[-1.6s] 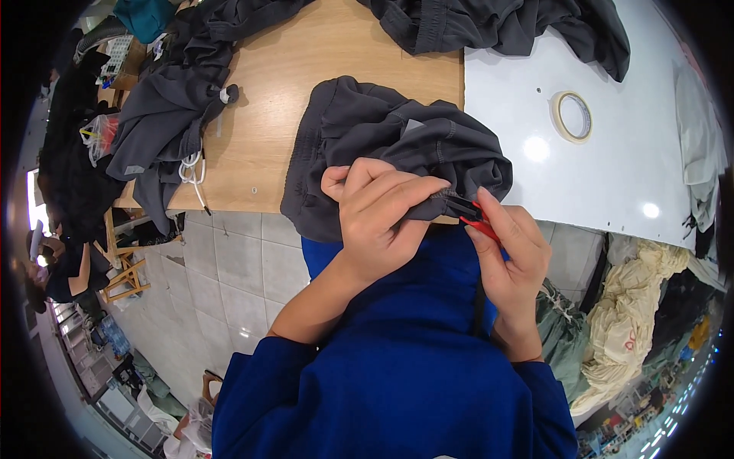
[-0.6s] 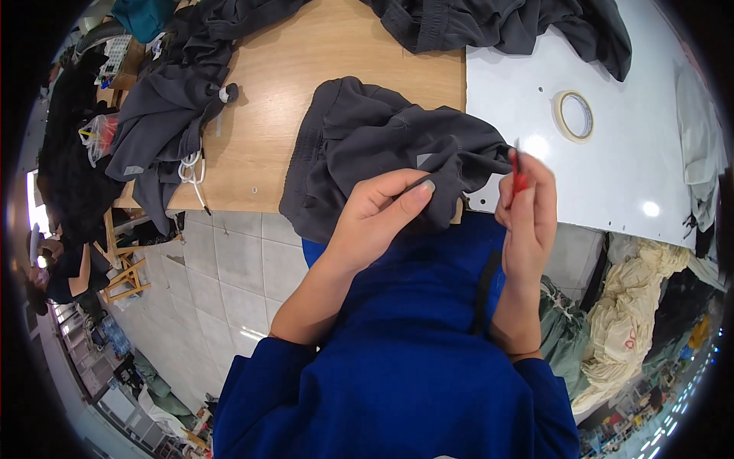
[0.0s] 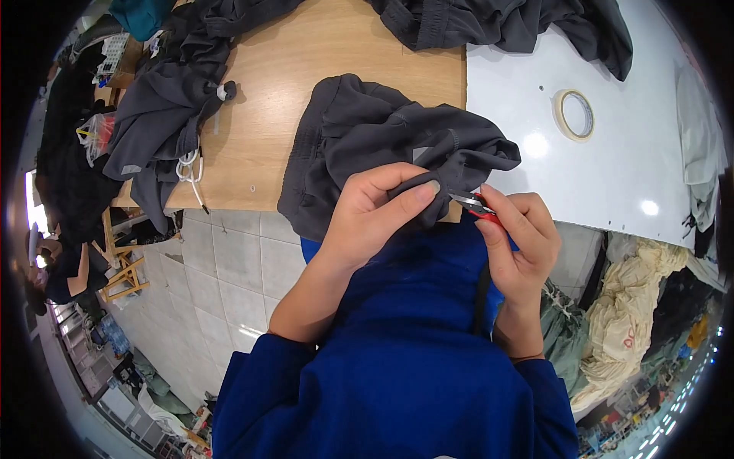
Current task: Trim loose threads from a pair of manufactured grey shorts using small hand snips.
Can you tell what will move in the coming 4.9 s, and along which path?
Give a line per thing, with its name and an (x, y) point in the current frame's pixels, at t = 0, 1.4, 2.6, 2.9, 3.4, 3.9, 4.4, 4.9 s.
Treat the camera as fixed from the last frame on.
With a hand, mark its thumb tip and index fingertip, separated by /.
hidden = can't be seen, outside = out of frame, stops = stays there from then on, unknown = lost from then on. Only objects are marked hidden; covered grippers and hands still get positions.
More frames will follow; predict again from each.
red-handled thread snips: (478, 207) (478, 216) (476, 219) (476, 218) (478, 219) (476, 220) (478, 221) (504, 224)
left hand: (428, 190)/(441, 180) (431, 200)/(444, 195) (432, 208)/(446, 204) (433, 207)/(447, 204) (431, 206)/(446, 203) (432, 206)/(446, 202) (434, 206)/(448, 203) (441, 213)/(452, 212)
right hand: (476, 222)/(488, 189) (477, 232)/(488, 201) (480, 236)/(488, 204) (478, 235)/(485, 203) (479, 233)/(486, 203) (479, 234)/(486, 203) (478, 233)/(485, 203) (461, 243)/(482, 178)

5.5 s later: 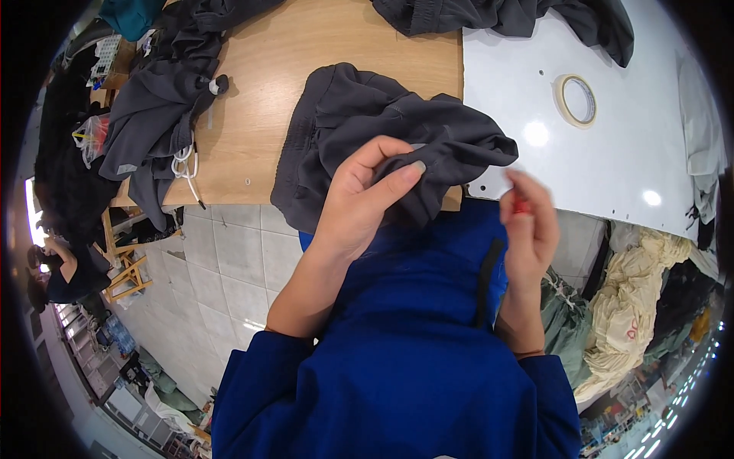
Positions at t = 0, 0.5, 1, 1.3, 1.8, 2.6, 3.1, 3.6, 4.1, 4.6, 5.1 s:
grey shorts: (376, 129) (375, 122) (371, 122) (378, 121) (324, 121) (339, 115) (358, 128) (354, 131) (350, 136) stops
red-handled thread snips: (521, 207) (477, 196) (479, 200) (481, 205) (577, 181) (452, 192) (503, 205) (478, 213) (472, 197) stops
left hand: (418, 173)/(418, 149) (432, 190)/(418, 137) (437, 194)/(421, 131) (433, 202)/(427, 134) (207, 120)/(192, 102) (414, 149)/(416, 134) (432, 193)/(434, 163) (426, 187)/(417, 106) (429, 183)/(441, 114) (431, 184)/(444, 113) (436, 185)/(452, 117)
right hand: (525, 199)/(519, 167) (470, 209)/(484, 175) (474, 211)/(486, 179) (442, 211)/(456, 170) (572, 164)/(556, 154) (438, 195)/(414, 176) (470, 188)/(475, 164) (459, 219)/(478, 180) (465, 208)/(479, 178) stops

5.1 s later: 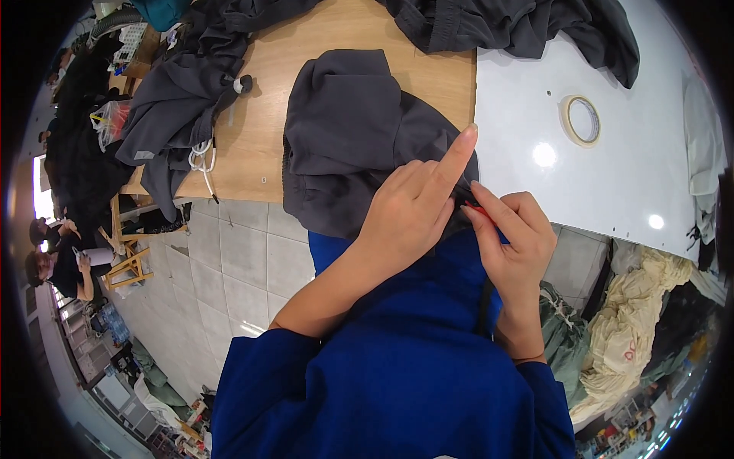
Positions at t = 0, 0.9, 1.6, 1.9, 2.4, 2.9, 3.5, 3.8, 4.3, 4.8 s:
grey shorts: (367, 143) (373, 144) (383, 151) stops
red-handled thread snips: (477, 209) (556, 190) (523, 172) (501, 218) (492, 238) (497, 261) (483, 214) (489, 215) (481, 214) (504, 222)
left hand: (445, 194)/(463, 130) (445, 191)/(445, 143) (434, 191)/(445, 191) (424, 180)/(443, 188) (433, 184)/(450, 196) (425, 179)/(444, 187) (428, 182)/(450, 185) (424, 175)/(447, 179) (434, 184)/(454, 197) (431, 184)/(453, 190)
right hand: (472, 215)/(481, 187) (536, 172)/(523, 193) (486, 168)/(478, 167) (456, 208)/(463, 175) (444, 225)/(462, 196) (457, 277)/(475, 229) (470, 227)/(488, 197) (476, 228)/(494, 198) (470, 226)/(487, 196) (478, 230)/(503, 194)

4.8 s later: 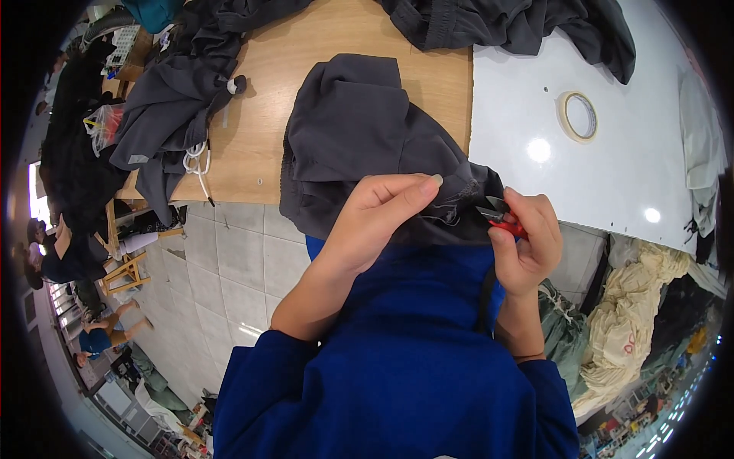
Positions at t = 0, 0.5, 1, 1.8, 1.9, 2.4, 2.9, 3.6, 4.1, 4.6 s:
grey shorts: (377, 151) (380, 149) (381, 147) (384, 147) (384, 147) (386, 147) (374, 144) (352, 127) (345, 122) (334, 113)
red-handled thread snips: (505, 220) (521, 279) (493, 206) (531, 193) (534, 196) (525, 179) (498, 171) (467, 175) (498, 176) (502, 170)
left hand: (431, 183)/(453, 188) (421, 179)/(444, 185) (415, 169)/(445, 172) (422, 173)/(448, 174) (418, 172)/(442, 177) (371, 145)/(387, 134) (397, 216)/(400, 221) (327, 141)/(317, 124) (252, 115)/(280, 99) (325, 148)/(267, 103)
right hand: (478, 228)/(503, 192) (478, 281)/(482, 241) (472, 214)/(497, 177) (518, 198)/(527, 159) (520, 198)/(526, 155) (507, 168)/(488, 168) (473, 168)/(472, 169) (450, 165)/(433, 160) (486, 163)/(467, 156) (491, 158)/(471, 153)

